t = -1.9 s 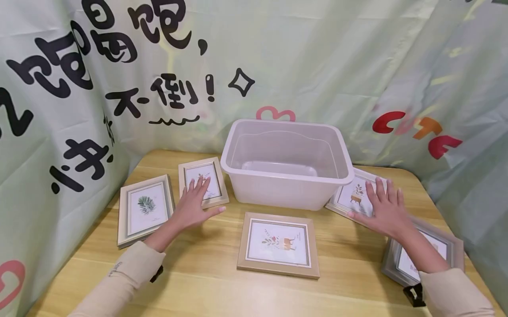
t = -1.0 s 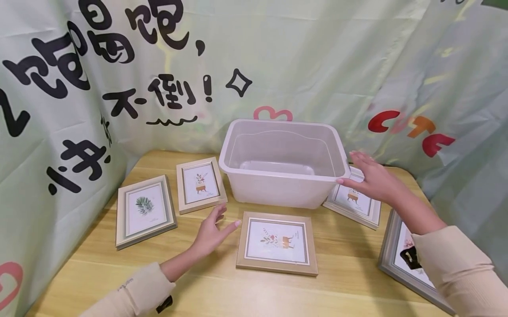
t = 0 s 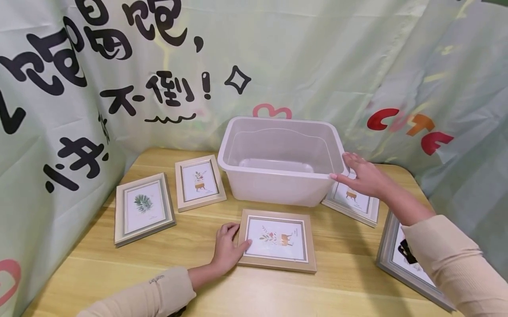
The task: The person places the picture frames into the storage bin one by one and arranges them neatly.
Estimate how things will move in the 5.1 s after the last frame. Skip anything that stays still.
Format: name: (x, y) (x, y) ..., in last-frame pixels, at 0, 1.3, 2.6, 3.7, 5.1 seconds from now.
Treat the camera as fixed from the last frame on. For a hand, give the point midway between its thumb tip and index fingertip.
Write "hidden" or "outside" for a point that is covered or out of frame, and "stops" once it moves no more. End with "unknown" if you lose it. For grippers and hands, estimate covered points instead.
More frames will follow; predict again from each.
tan wooden picture frame with potted plant print: (276, 240) (269, 241) (279, 230) (270, 215) (256, 160)
left hand: (249, 235) (243, 227) (269, 202) (274, 192) (249, 116)

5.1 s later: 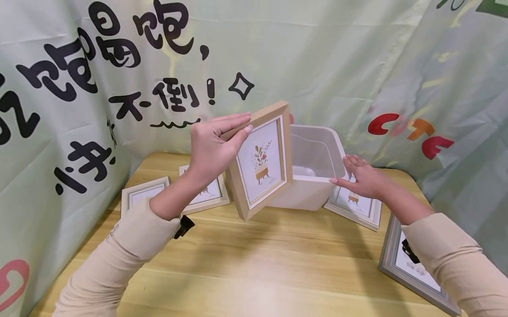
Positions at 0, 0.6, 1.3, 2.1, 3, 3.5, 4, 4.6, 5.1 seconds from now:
tan wooden picture frame with potted plant print: (260, 161) (264, 123) (254, 117) (245, 137) (244, 149) (242, 149) (241, 150) stops
left hand: (254, 120) (257, 81) (246, 87) (242, 117) (248, 137) (244, 144) (244, 146) (228, 128) (205, 140)

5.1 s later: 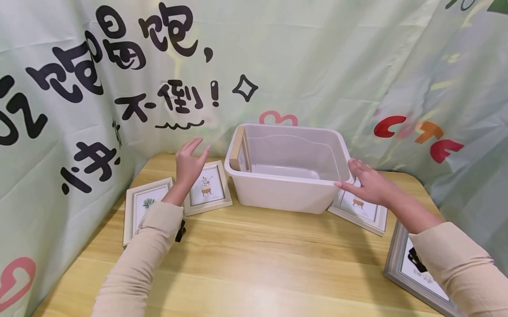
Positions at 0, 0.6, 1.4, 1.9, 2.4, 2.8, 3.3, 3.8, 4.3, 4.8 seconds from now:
cream picture frame with potted plant print: (206, 187) (206, 187) (207, 184) (208, 183) (209, 184) (208, 188) (212, 189) (211, 193) (212, 196) (211, 198)
left hand: (208, 142) (198, 162) (195, 179) (192, 185) (189, 188) (189, 187) (189, 183) (183, 179) stops

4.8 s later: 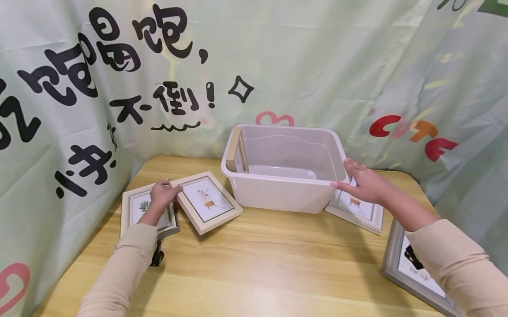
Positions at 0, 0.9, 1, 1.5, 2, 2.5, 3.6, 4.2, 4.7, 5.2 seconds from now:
cream picture frame with potted plant print: (206, 200) (206, 197) (206, 197) (203, 196) (202, 189) (200, 182) (194, 150) (196, 134) (201, 112) (212, 98)
left hand: (179, 184) (178, 178) (178, 177) (177, 170) (182, 167) (184, 165) (173, 134) (173, 117) (177, 96) (189, 80)

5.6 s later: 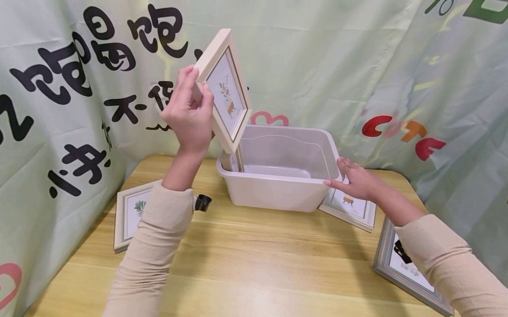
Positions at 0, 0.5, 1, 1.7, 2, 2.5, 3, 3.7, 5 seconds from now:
cream picture frame with potted plant print: (225, 92) (248, 99) (255, 123) (255, 143) (255, 148) (258, 153) (256, 155) (243, 151) (240, 151)
left hand: (204, 73) (230, 82) (242, 108) (247, 131) (250, 138) (252, 144) (251, 146) (242, 149) (238, 157)

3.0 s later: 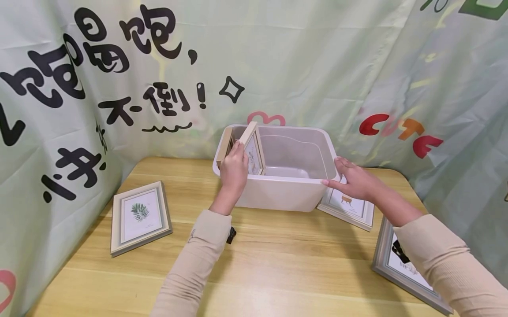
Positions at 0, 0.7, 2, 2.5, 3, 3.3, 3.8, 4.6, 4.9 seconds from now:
cream picture frame with potted plant print: (252, 155) (240, 152) (237, 152) stops
left hand: (247, 147) (238, 150) (233, 158) (221, 164) (203, 177) (193, 192) (183, 209) (176, 226) (178, 227)

